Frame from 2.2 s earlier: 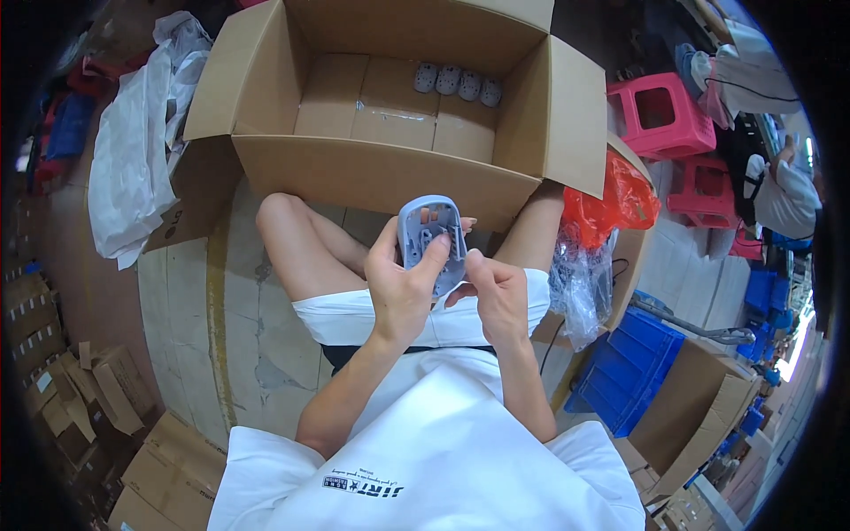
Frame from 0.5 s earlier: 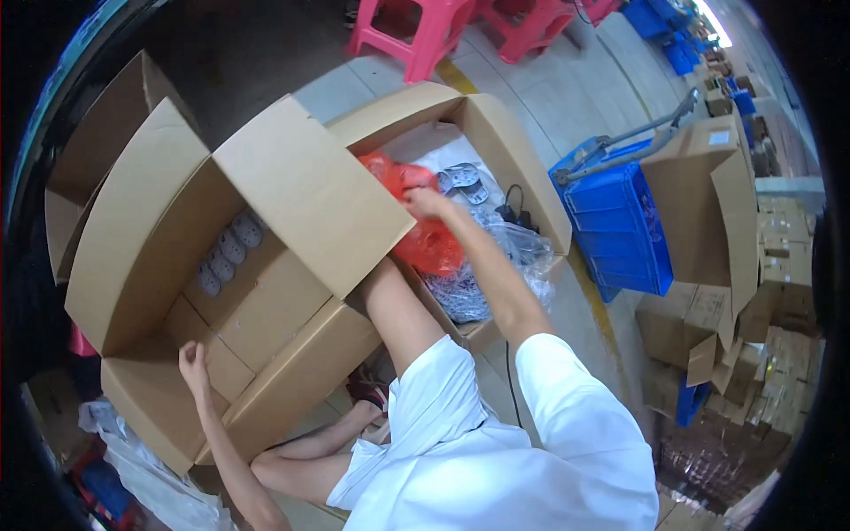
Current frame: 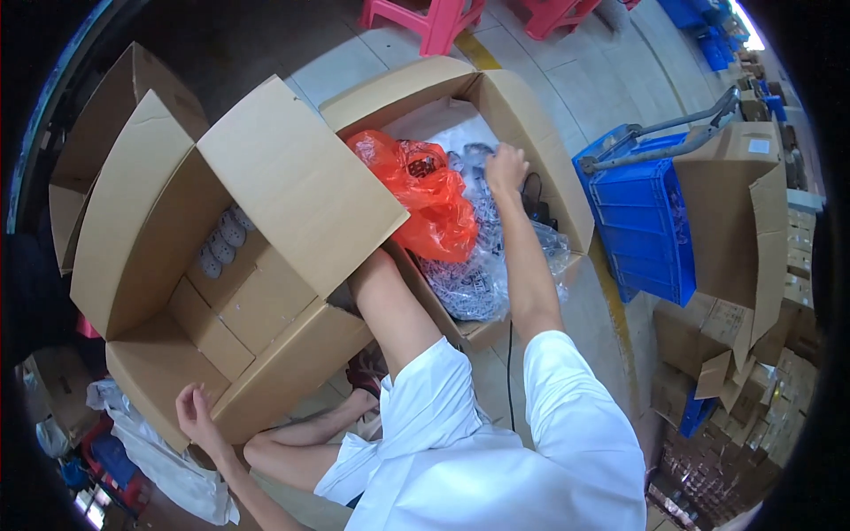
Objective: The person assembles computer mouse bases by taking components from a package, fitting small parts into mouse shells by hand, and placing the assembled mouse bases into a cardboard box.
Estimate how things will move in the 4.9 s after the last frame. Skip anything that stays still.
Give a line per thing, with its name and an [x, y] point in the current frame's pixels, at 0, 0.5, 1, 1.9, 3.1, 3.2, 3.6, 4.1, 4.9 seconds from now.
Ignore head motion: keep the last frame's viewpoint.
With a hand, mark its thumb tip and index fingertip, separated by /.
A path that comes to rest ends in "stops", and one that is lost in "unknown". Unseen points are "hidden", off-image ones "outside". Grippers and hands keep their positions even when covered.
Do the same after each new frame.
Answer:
gray-blue mouse base shell: hidden [362, 369] [333, 440] [347, 439] [319, 464] [319, 464] [319, 463] [313, 454] [318, 447]
clear plastic bag of small parts: [485, 269] [485, 269] [500, 255] [484, 283] [473, 343] [473, 343] [473, 343] [473, 343] [488, 266]
left hand: [199, 393]/[197, 386] [362, 366]/[365, 348] [299, 442]/[335, 418] [316, 438]/[350, 416] [322, 466]/[311, 450] [321, 465]/[309, 449] [317, 472]/[305, 455] [312, 459]/[298, 439] unknown
right hand: [493, 157]/[500, 155] [439, 329]/[431, 332] [482, 258]/[488, 256] [495, 282]/[494, 264] [331, 463]/[335, 459] [329, 463]/[332, 456] [329, 456]/[330, 446] [333, 450]/[341, 453] [501, 234]/[503, 230]

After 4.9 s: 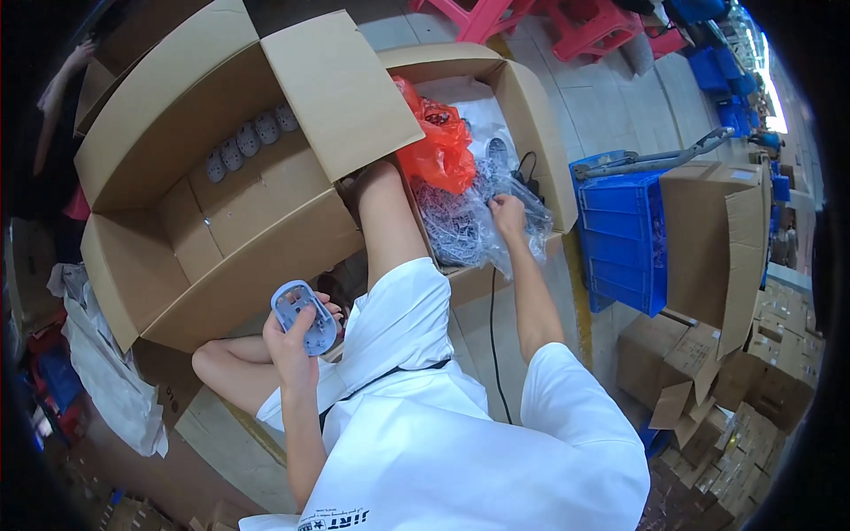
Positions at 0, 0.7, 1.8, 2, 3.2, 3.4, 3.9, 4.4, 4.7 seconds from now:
gray-blue mouse base shell: [283, 331] [289, 329] [324, 317] [302, 338] [270, 357] [263, 364] [261, 382] stops
small gray plastic insert: hidden hidden hidden hidden hidden hidden [289, 357] [284, 378] [299, 340]
right hand: [495, 203]/[496, 202] [513, 168]/[507, 170] [363, 132]/[354, 134] [463, 136]/[458, 136] [298, 349]/[292, 349] [294, 341]/[289, 345] [289, 343]/[294, 346] [286, 364]/[289, 362] [308, 339]/[309, 342]

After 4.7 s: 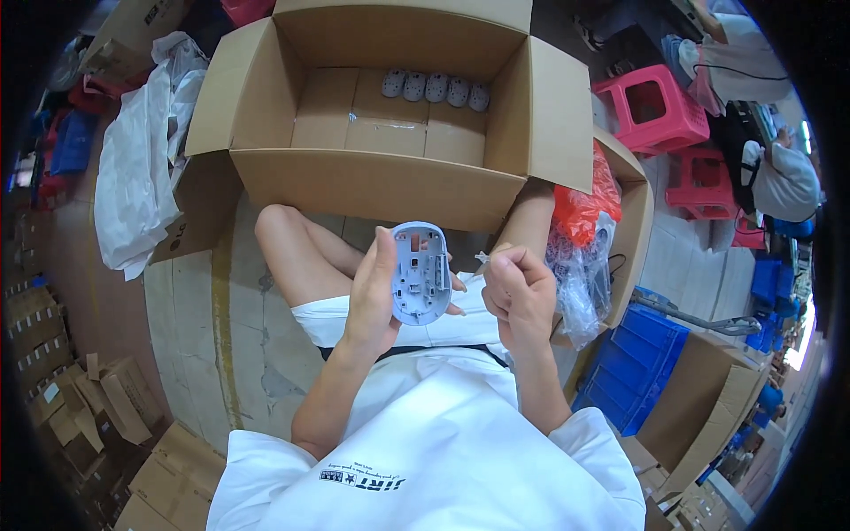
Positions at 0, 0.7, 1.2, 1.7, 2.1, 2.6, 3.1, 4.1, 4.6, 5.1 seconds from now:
gray-blue mouse base shell: [418, 273] [449, 265] [454, 263] [447, 271] [450, 281] [450, 304] [449, 310] [442, 321] [443, 311] [456, 294]
left hand: [403, 238]/[431, 235] [435, 306]/[445, 233] [447, 298]/[451, 233] [436, 277]/[433, 232] [441, 286]/[446, 236] [439, 305]/[463, 265] [442, 308]/[465, 271] [438, 326]/[458, 272] [435, 308]/[454, 263] [423, 260]/[457, 255]
right hand: [494, 263]/[491, 266] [465, 274]/[466, 275] [456, 278]/[460, 276] [463, 287]/[467, 273] [458, 303]/[459, 279] [463, 327]/[467, 311] [464, 326]/[468, 318] [462, 337]/[461, 324] [466, 327]/[457, 311] [490, 290]/[469, 282]

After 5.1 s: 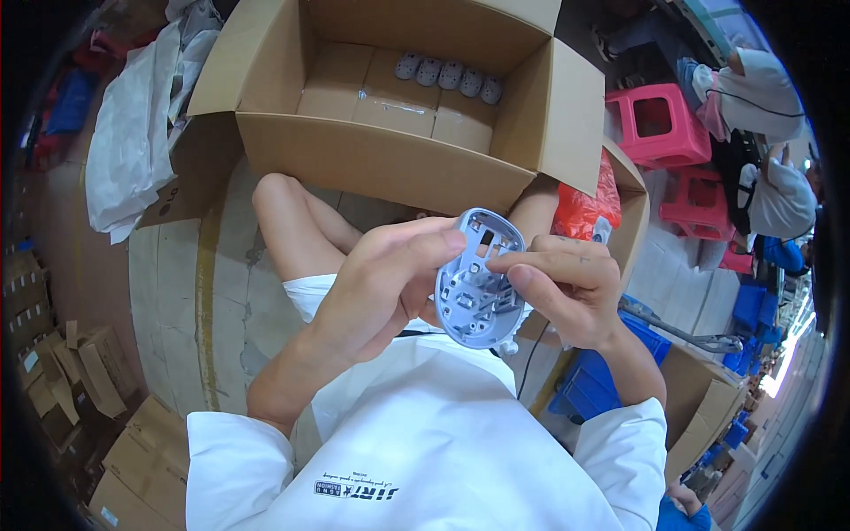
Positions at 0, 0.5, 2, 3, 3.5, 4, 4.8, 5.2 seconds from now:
gray-blue mouse base shell: [481, 277] [481, 292] [466, 288] [468, 285] [464, 294] [454, 264] [442, 260] [452, 260]
left hand: [454, 239]/[484, 239] [467, 241]/[494, 251] [441, 306]/[466, 212] [444, 301]/[471, 224] [442, 312]/[468, 246] [434, 275]/[447, 225] [432, 268]/[442, 228] [442, 285]/[454, 222]
right hand: [514, 277]/[492, 267] [506, 293]/[493, 273] [470, 302]/[476, 267] [469, 298]/[474, 266] [469, 302]/[474, 272] [454, 279]/[462, 263] [513, 257]/[509, 233] [504, 267]/[503, 247]

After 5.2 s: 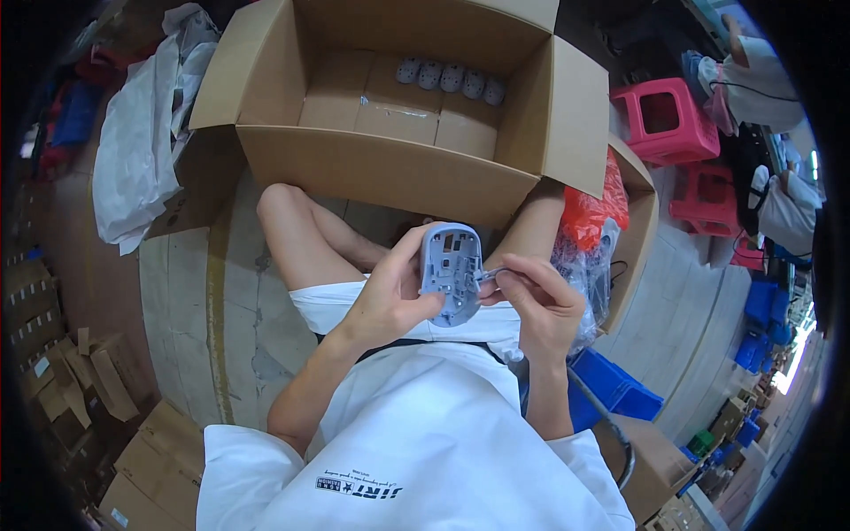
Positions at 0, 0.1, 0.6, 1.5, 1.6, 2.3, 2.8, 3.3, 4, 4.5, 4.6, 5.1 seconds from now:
gray-blue mouse base shell: [450, 273] [454, 281] [463, 289] [462, 273] [460, 268] [391, 77] [379, 76] [383, 68] stops
gray-blue mouse base shell: hidden hidden hidden hidden hidden hidden hidden hidden hidden [524, 246] [495, 236] [395, 247]
clear plastic bag of small parts: [584, 279] [584, 279] [584, 279] [584, 279] [584, 279] [584, 279] [584, 279] [584, 279] [584, 279] [584, 279] [584, 279] [566, 280]
small gray plastic insert: [487, 275] [497, 277] [491, 277] [472, 254] [467, 247] hidden hidden hidden hidden hidden hidden hidden
left hand: [440, 299]/[452, 234] [442, 308]/[457, 236] [447, 322]/[468, 243] [461, 301]/[473, 241] [461, 286]/[466, 233] [381, 64]/[392, 71] [369, 89]/[362, 84] [344, 81]/[346, 82] [370, 127]/[372, 115] [534, 250]/[533, 236] [506, 239]/[507, 231] [409, 247]/[413, 238]
right hand: [502, 280]/[501, 260] [510, 280]/[508, 262] [513, 292]/[514, 282] [492, 273]/[488, 258] [486, 261]/[481, 246] [541, 238]/[539, 238] [535, 241]/[536, 237] [596, 217]/[608, 213] [589, 219]/[587, 223] [520, 267]/[518, 261] [529, 263]/[521, 264] [550, 269]/[548, 274]

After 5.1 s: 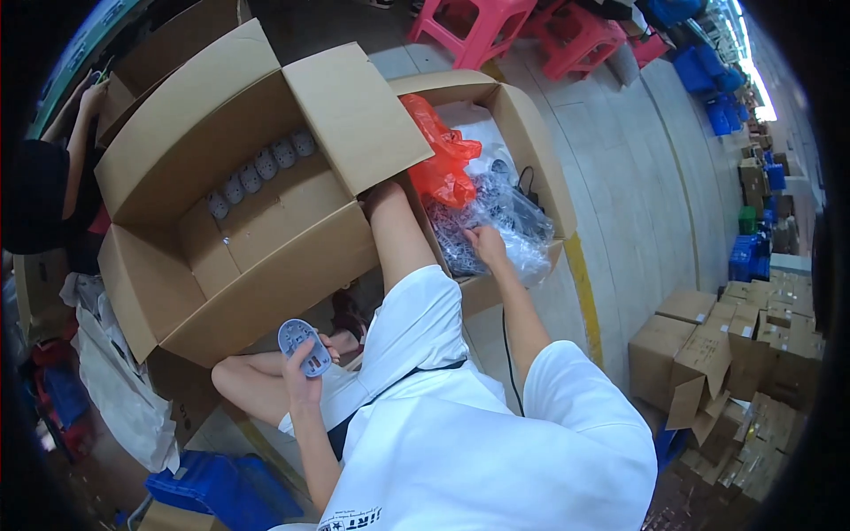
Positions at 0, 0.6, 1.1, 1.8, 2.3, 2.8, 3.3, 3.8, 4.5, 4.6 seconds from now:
gray-blue mouse base shell: [304, 348] [318, 329] [325, 329] [292, 361] [283, 370] [302, 355] [294, 365] [310, 354] [315, 340] [317, 341]
small gray plastic insert: hidden hidden hidden [315, 342] [300, 353] [334, 308] [370, 263] hidden hidden hidden
left hand: [311, 341]/[314, 329] [326, 325]/[330, 312] [333, 324]/[336, 313] [313, 360]/[300, 341] [238, 366]/[281, 335] [291, 382]/[284, 337] [269, 378]/[275, 334] [278, 350]/[300, 324] [278, 328]/[311, 310] [280, 333]/[311, 315]
right hand: [468, 235]/[472, 238] [492, 215]/[496, 212] [519, 213]/[516, 211] [322, 338]/[312, 332] [309, 344]/[305, 342] [315, 327]/[312, 324] [382, 263]/[382, 264] [490, 198]/[489, 193] [418, 147]/[411, 143] [409, 141]/[403, 138]

